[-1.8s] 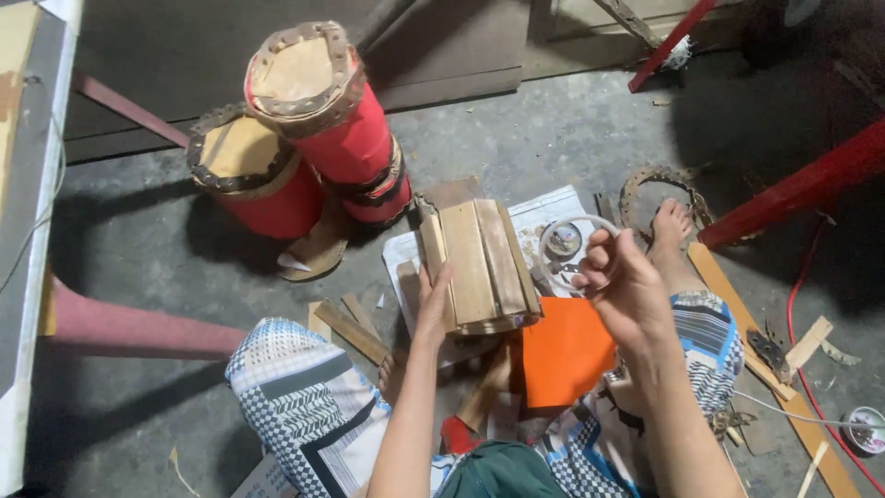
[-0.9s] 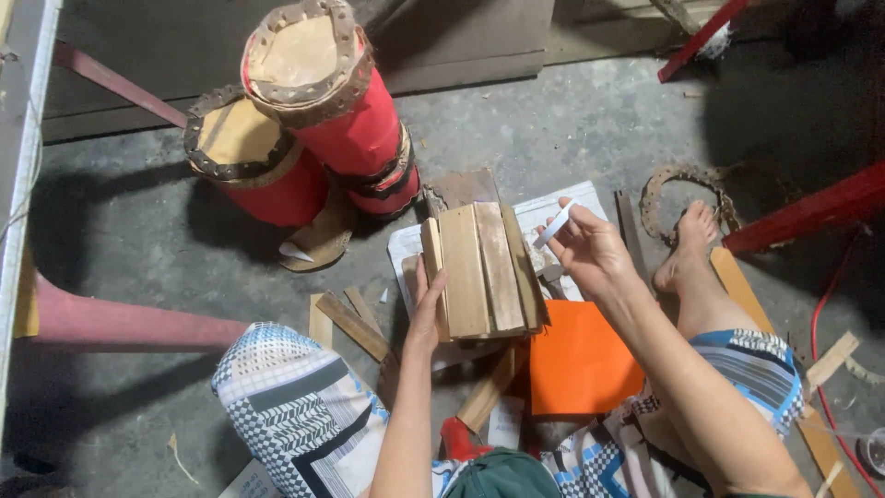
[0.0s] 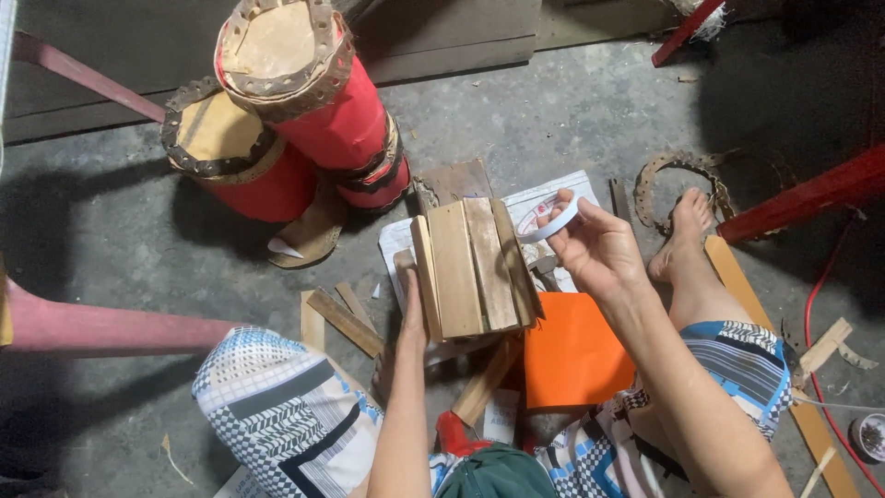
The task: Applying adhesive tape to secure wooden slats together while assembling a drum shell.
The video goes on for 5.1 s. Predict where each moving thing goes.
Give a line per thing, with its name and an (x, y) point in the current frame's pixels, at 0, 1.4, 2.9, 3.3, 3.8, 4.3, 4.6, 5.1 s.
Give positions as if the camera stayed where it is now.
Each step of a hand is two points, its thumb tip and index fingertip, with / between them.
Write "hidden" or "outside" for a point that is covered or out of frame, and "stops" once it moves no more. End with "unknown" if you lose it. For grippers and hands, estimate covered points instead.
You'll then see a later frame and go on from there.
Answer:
white adhesive tape roll: (548, 217) (543, 246) (523, 253) (514, 241) (514, 243) (576, 216) (564, 227) (547, 238)
left hand: (406, 259)/(411, 270) (508, 281)/(512, 278) (454, 269)/(456, 262) (457, 248)/(456, 219) (475, 248)/(463, 199) (413, 249)/(399, 262) (417, 256)/(409, 266) (436, 257)/(430, 273)
right hand: (579, 203)/(563, 193) (530, 289)/(504, 273) (503, 267)/(494, 252) (516, 243)/(491, 232) (495, 238)/(484, 231) (575, 194)/(572, 189) (553, 233)/(555, 229) (539, 237)/(543, 233)

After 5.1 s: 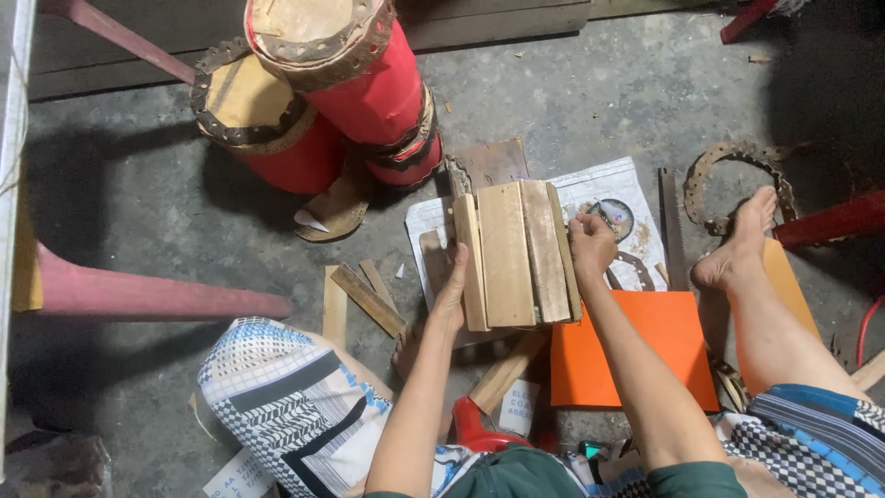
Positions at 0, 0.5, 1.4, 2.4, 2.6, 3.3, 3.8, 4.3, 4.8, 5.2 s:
white adhesive tape roll: (581, 224) (580, 244) (578, 243) (573, 242) (576, 233) (585, 216) (589, 215) (594, 213) (598, 215) (601, 215)
wooden slatted drum shell: (514, 255) (506, 255) (507, 248) (510, 246) (511, 247) (516, 258) (541, 247) (539, 279) stops
left hand: (465, 239)/(455, 254) (445, 245)/(440, 232) (451, 252)/(450, 260) (452, 258)/(463, 266) (456, 245)/(461, 254) (467, 233)/(452, 242) (502, 294)/(479, 206) (488, 335)/(480, 264) (456, 260)/(491, 272) (443, 260)/(488, 261)
right hand: (572, 222)/(577, 219) (579, 232)/(582, 228) (567, 237)/(568, 233) (564, 230)/(568, 228) (566, 230)/(569, 228) (572, 216)/(572, 222) (588, 205)/(594, 202) (603, 228)/(604, 231) (604, 226)/(606, 228) (608, 224)/(609, 226)

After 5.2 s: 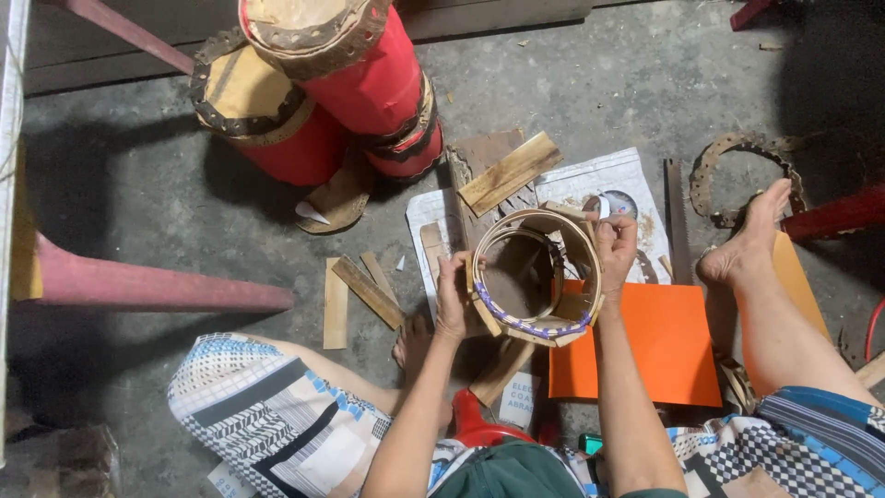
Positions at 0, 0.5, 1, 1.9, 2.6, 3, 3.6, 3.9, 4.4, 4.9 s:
white adhesive tape roll: (600, 209) (617, 241) (612, 239) (603, 228) (600, 227) (600, 221) (605, 222) (601, 233) (612, 236) (615, 240)
wide light wooden slat: (509, 173) (512, 166) (510, 164) (519, 204) (518, 206) (515, 207) (517, 205) (513, 212) stops
narrow dark wooden slat: (368, 293) (368, 293) (368, 293) (368, 293) (368, 293) (368, 293) (368, 293) (368, 293) (364, 295) (387, 226)
left hand: (439, 255)/(485, 255) (482, 201)/(471, 193) (500, 190)/(492, 175) (509, 248)/(518, 212) (507, 240)/(519, 218) (514, 238)/(520, 222) (508, 238)/(516, 201) (487, 236)/(491, 193) (366, 281)/(340, 297) (416, 235)/(410, 236)
right hand: (607, 218)/(608, 220) (628, 224)/(634, 220) (633, 225)/(635, 219) (604, 224)/(606, 222) (603, 223)/(601, 221) (601, 221)/(598, 219) (607, 220)/(606, 217) (613, 220)/(614, 219) (623, 224)/(633, 221) (628, 229)/(633, 224)

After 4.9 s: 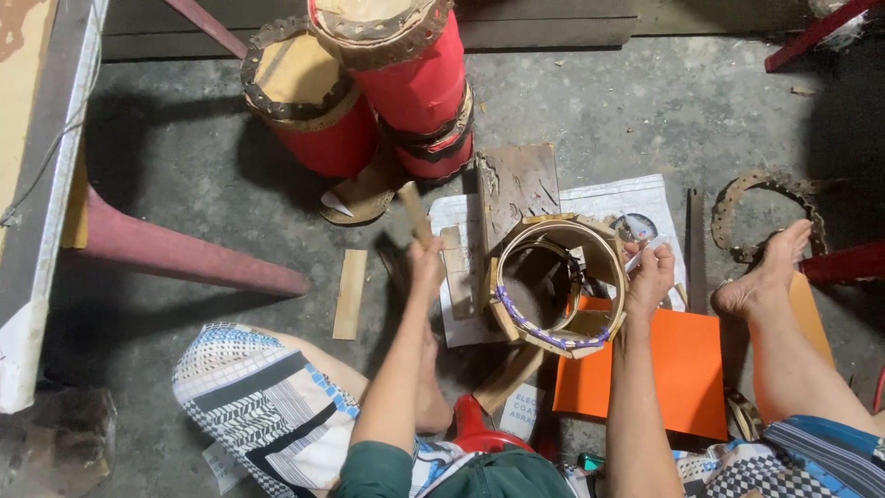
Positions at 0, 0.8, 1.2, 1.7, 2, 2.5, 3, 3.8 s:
white adhesive tape roll: (636, 257) (634, 261) (630, 259) (631, 250) (632, 249) (628, 237) (616, 235) (584, 151)
narrow dark wooden slat: (416, 217) (493, 222) (491, 244) (495, 240) (496, 240) (499, 236) (497, 239) (504, 237)
left hand: (439, 232)/(432, 233) (492, 219)/(503, 234) (483, 224)/(514, 217) (500, 218)/(520, 212) (498, 220)/(516, 214) (495, 222)/(514, 219) (493, 222)/(510, 219) (504, 227)/(516, 211)
right hand: (650, 248)/(655, 244) (647, 250)/(651, 245) (642, 249)/(645, 247) (636, 243)/(638, 241) (636, 244)/(636, 241) (625, 240)/(626, 236) (611, 237)/(605, 239) (554, 185)/(550, 183)

